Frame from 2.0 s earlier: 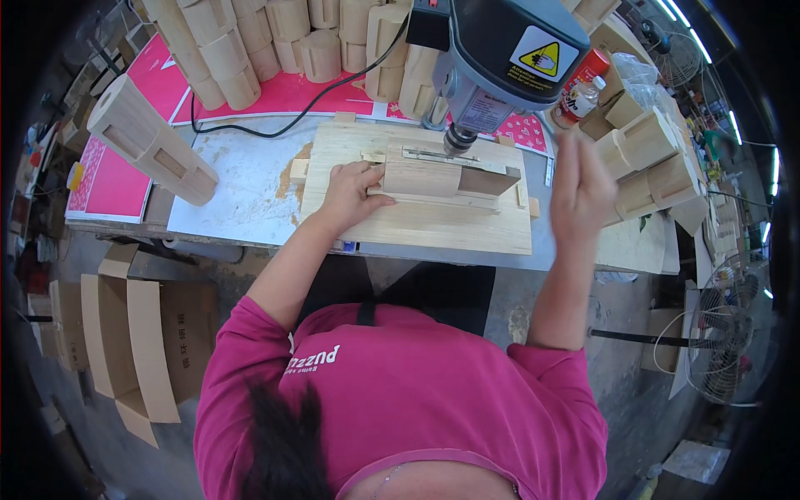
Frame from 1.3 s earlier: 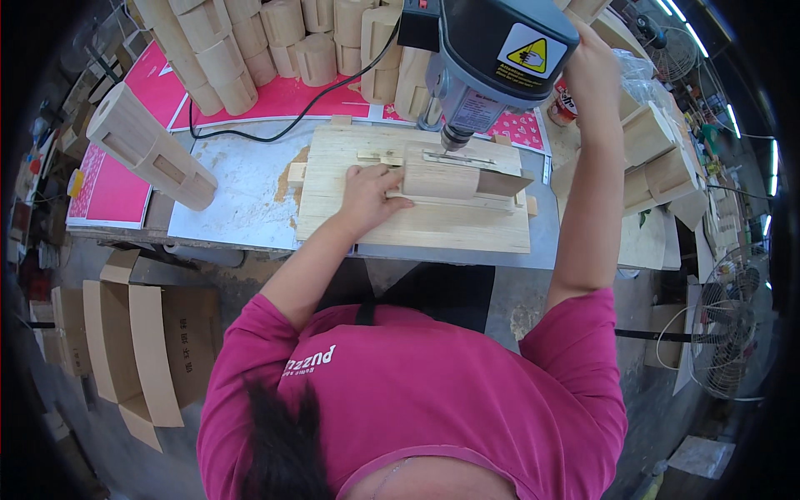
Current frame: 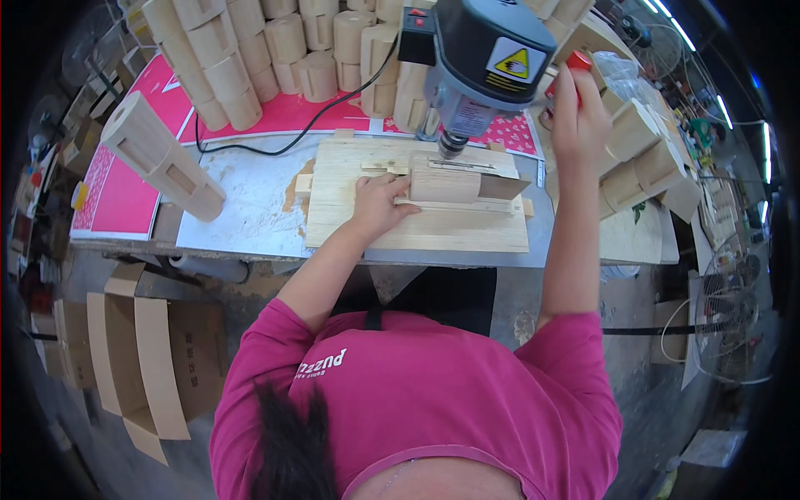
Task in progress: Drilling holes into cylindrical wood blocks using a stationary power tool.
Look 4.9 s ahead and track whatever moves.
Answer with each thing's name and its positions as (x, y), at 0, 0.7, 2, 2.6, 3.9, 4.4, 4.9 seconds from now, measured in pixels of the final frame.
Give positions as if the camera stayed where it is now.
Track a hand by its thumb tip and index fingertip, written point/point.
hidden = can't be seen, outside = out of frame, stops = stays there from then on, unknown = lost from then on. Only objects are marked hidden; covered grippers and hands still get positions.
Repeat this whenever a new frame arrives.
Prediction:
wooden drilling jig with metal guide: (491, 189) (467, 230) (453, 274) (451, 269) (397, 264) (374, 261) (352, 252)
slotted wooden cylinder: (445, 182) (409, 213) (117, 85) (130, 80) hidden hidden hidden
stack of slotted wooden cylinders: (166, 161) (166, 161) (166, 161) (176, 157) (165, 126) (143, 118) (120, 113)
left hand: (416, 213)/(415, 182) (380, 234)/(368, 206) (110, 71)/(96, 72) (214, 187)/(168, 180) (220, 175)/(184, 173) (195, 159)/(161, 160) (162, 137)/(136, 144)
right hand: (550, 79)/(551, 84) (498, 231)/(502, 215) (507, 249)/(509, 237) (508, 246)/(510, 233) (452, 229)/(457, 211) (419, 224)/(426, 208) (393, 215)/(400, 199)

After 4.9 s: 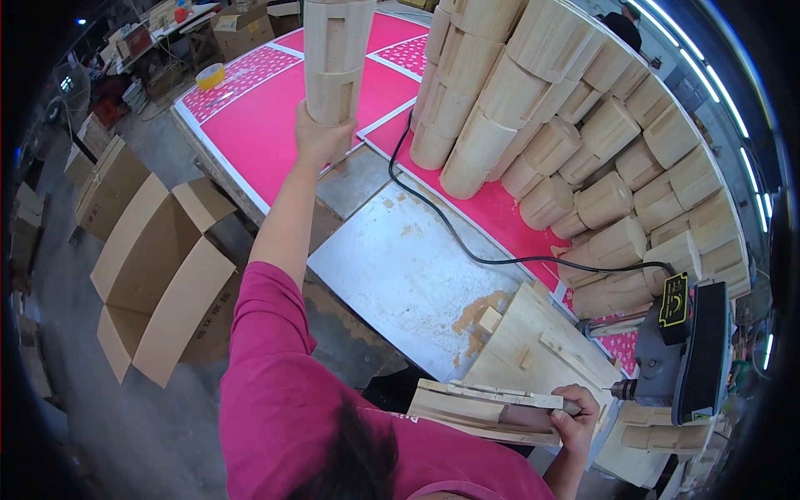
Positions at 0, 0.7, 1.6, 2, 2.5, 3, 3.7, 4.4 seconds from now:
wooden drilling jig with metal guide: (494, 414) (491, 413) (506, 433) (529, 456) (541, 460) (550, 457) (548, 404) (556, 409)
stack of slotted wooden cylinders: (335, 56) (329, 68) (334, 70) (338, 80) stops
slotted wooden cylinder: (546, 203) (546, 203) (546, 203) (546, 203) (545, 200) (552, 199) (519, 390) (543, 405)
left hand: (356, 123)/(317, 100) (349, 102)/(313, 92) (358, 114)/(324, 102) (444, 136)/(425, 119) (546, 212)/(523, 174) (557, 211)/(534, 173) (504, 401)/(531, 359) (559, 399)/(573, 358)
right hand: (551, 415)/(558, 399) (550, 421)/(555, 406) (549, 449)/(559, 434) (575, 471)/(583, 458) (579, 477)/(588, 465) (588, 472)/(595, 460) (579, 418)/(589, 408) (581, 418)/(597, 404)

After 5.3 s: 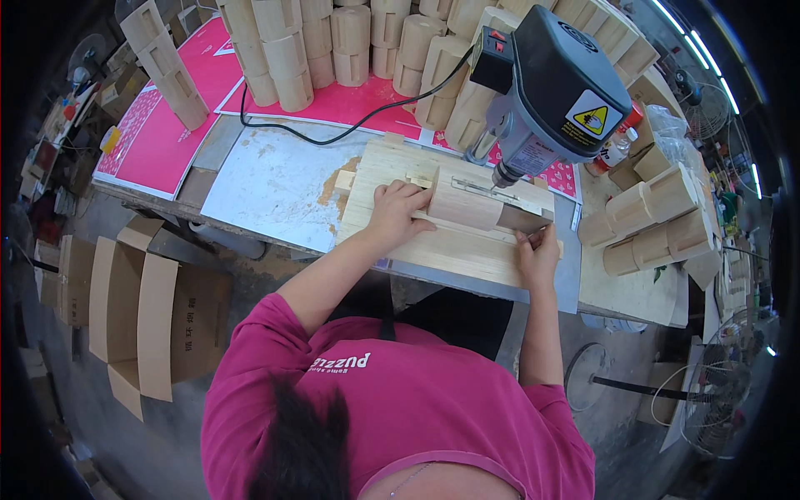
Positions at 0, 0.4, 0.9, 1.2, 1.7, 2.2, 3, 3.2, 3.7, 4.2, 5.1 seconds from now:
wooden drilling jig with metal guide: (506, 219) (506, 219) (503, 220) (503, 218) (506, 223) (523, 222) (517, 222) (519, 222) (504, 254) (467, 301) (503, 261)
slotted wooden cylinder: (466, 201) (463, 202) (461, 203) (460, 201) (462, 206) (482, 206) (475, 211) (479, 208) (459, 230) (367, 231) (459, 239)
drill press feed lever with red knob: hidden hidden (631, 139) (572, 206) (628, 160) (625, 152) (631, 154) (625, 102) (625, 110) stops
left hand: (428, 227)/(434, 194) (425, 229)/(432, 197) (422, 229)/(428, 198) (422, 226)/(426, 197) (429, 232)/(432, 204) (446, 230)/(452, 201) (440, 232)/(443, 207) (445, 229)/(444, 207) (425, 247)/(418, 228) (339, 195)/(336, 213) (424, 269)/(425, 225)
right hand: (521, 233)/(536, 234) (567, 212)/(573, 210) (621, 125)/(618, 136) (565, 212)/(561, 201) (616, 156)/(606, 166) (616, 136)/(609, 150) (608, 127)/(603, 141) (606, 77)/(601, 94) (526, 256)/(532, 243) (517, 290)/(518, 287) (519, 264)/(537, 247)

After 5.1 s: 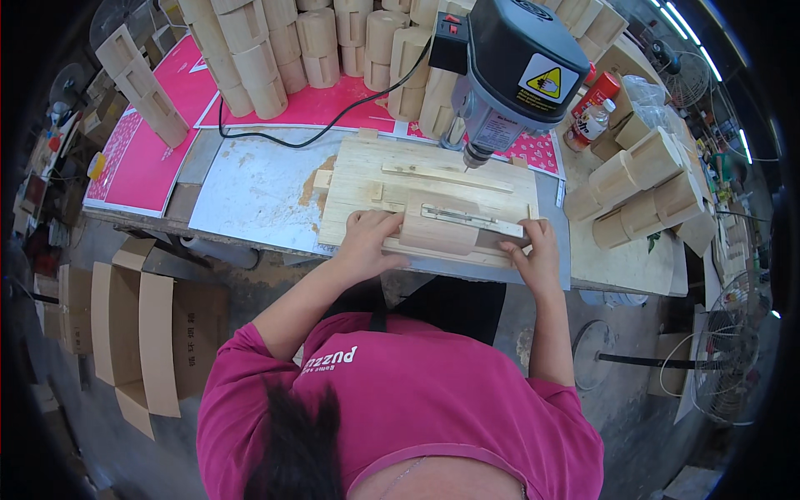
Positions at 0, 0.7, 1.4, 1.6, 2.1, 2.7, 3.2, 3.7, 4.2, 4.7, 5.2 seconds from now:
wooden drilling jig with metal guide: (488, 242) (486, 199) (484, 202) (484, 203) (484, 203) (505, 205) (505, 205) (507, 203) (467, 267) (456, 273) (484, 246)
slotted wooden cylinder: (440, 225) (442, 187) (437, 189) (438, 189) (438, 191) (461, 193) (464, 193) (463, 191) (402, 232) (348, 226) (439, 225)
drill press feed lever with red knob: (588, 74) (588, 74) (592, 103) (561, 169) (567, 167) (575, 149) (540, 187) (582, 75) stops
left hand: (409, 259)/(405, 215) (405, 215)/(407, 185) (402, 215)/(406, 186) (402, 215)/(405, 189) (403, 216)/(406, 189) (428, 216)/(427, 191) (428, 217)/(427, 192) (435, 215)/(430, 189) (372, 245)/(357, 233) (324, 199)/(322, 216) (417, 229)/(410, 222)
right hand: (505, 244)/(521, 226) (498, 203)/(513, 177) (584, 91)/(585, 102) (558, 170)/(555, 175) (560, 161)/(556, 163) (575, 142)/(570, 154) (533, 188)/(530, 183) (568, 86)/(567, 76) (510, 255)/(511, 250) (519, 272)/(520, 256) (500, 247)/(505, 230)

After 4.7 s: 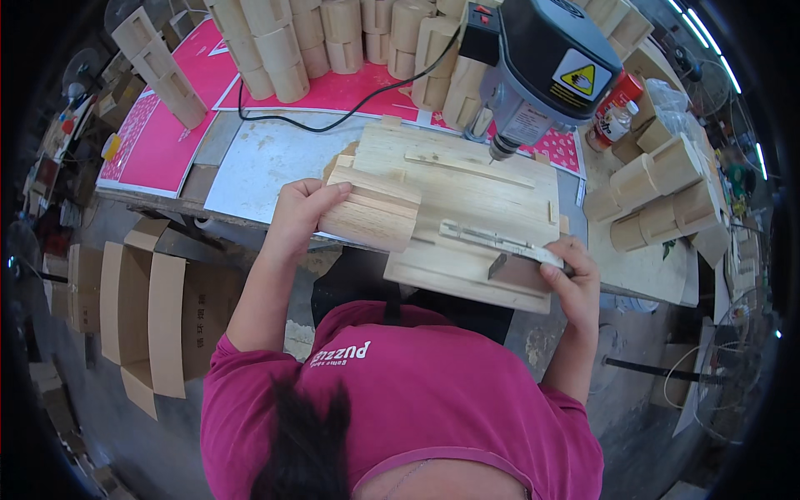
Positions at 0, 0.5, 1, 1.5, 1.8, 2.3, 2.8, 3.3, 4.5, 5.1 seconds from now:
wooden drilling jig with metal guide: (475, 265) (504, 239) (524, 207) (508, 195) (508, 196) (507, 196) (515, 197) hidden (528, 200) (469, 270)
slotted wooden cylinder: (369, 211) (460, 216) (480, 192) (461, 178) (463, 179) (463, 179) (468, 181) hidden (484, 185) (314, 191)
drill press feed lever with red knob: (611, 72) (613, 71) (616, 71) (618, 71) (619, 71) (571, 181) (621, 85) (619, 131) (614, 66) (614, 66)
left hand: (346, 183)/(343, 200) (438, 219)/(431, 211) (444, 223)/(445, 188) (425, 206)/(427, 178) (426, 207)/(428, 179) (425, 206)/(429, 179) (433, 208)/(436, 181) unknown
right hand: (538, 268)/(540, 252) (519, 241)/(525, 225) (529, 208)/(550, 192) (554, 165)/(573, 143) (616, 53)/(613, 48) (566, 183)/(561, 180) (617, 85)/(612, 96) (615, 121)/(611, 137) (574, 140)/(571, 126) (510, 247)/(510, 250)

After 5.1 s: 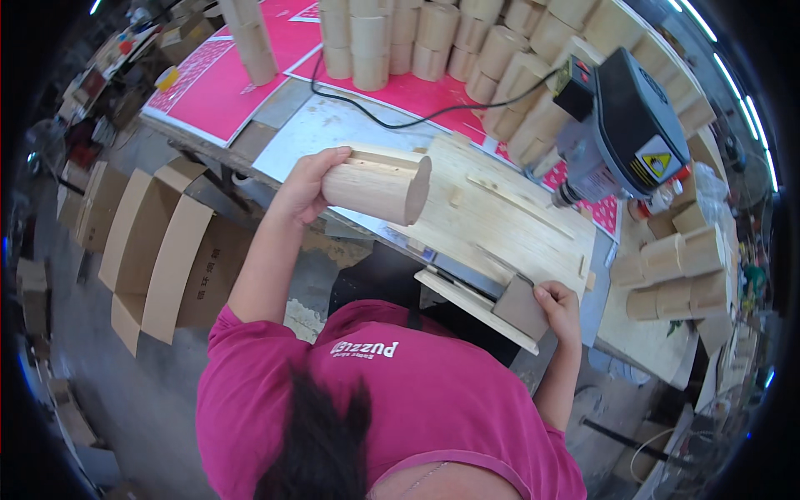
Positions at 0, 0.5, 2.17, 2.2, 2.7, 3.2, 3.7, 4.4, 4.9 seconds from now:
wooden drilling jig with metal guide: (494, 300) (496, 300) (488, 299) (487, 299) (474, 311) (515, 266) (515, 272) (542, 282) (550, 241)
slotted wooden cylinder: (376, 185) (299, 127) (237, 84) stops
slotted wooden cylinder: hidden hidden outside outside (481, 41) (460, 233) (460, 239) (507, 258) (519, 215)
left hand: (343, 149)/(355, 158) (263, 120)/(276, 130) outside outside (451, 59)/(439, 17) (477, 234)/(475, 207) (474, 237)/(479, 218) (477, 282)/(481, 235) (480, 234)/(491, 195)
right hand: (538, 289)/(536, 291) (540, 290)/(539, 293) (532, 296)/(534, 297) (531, 296)/(532, 296) (528, 314)/(530, 307) (559, 290)/(565, 276) (559, 290)/(565, 277) (549, 286)/(583, 275) (560, 247)/(587, 239)

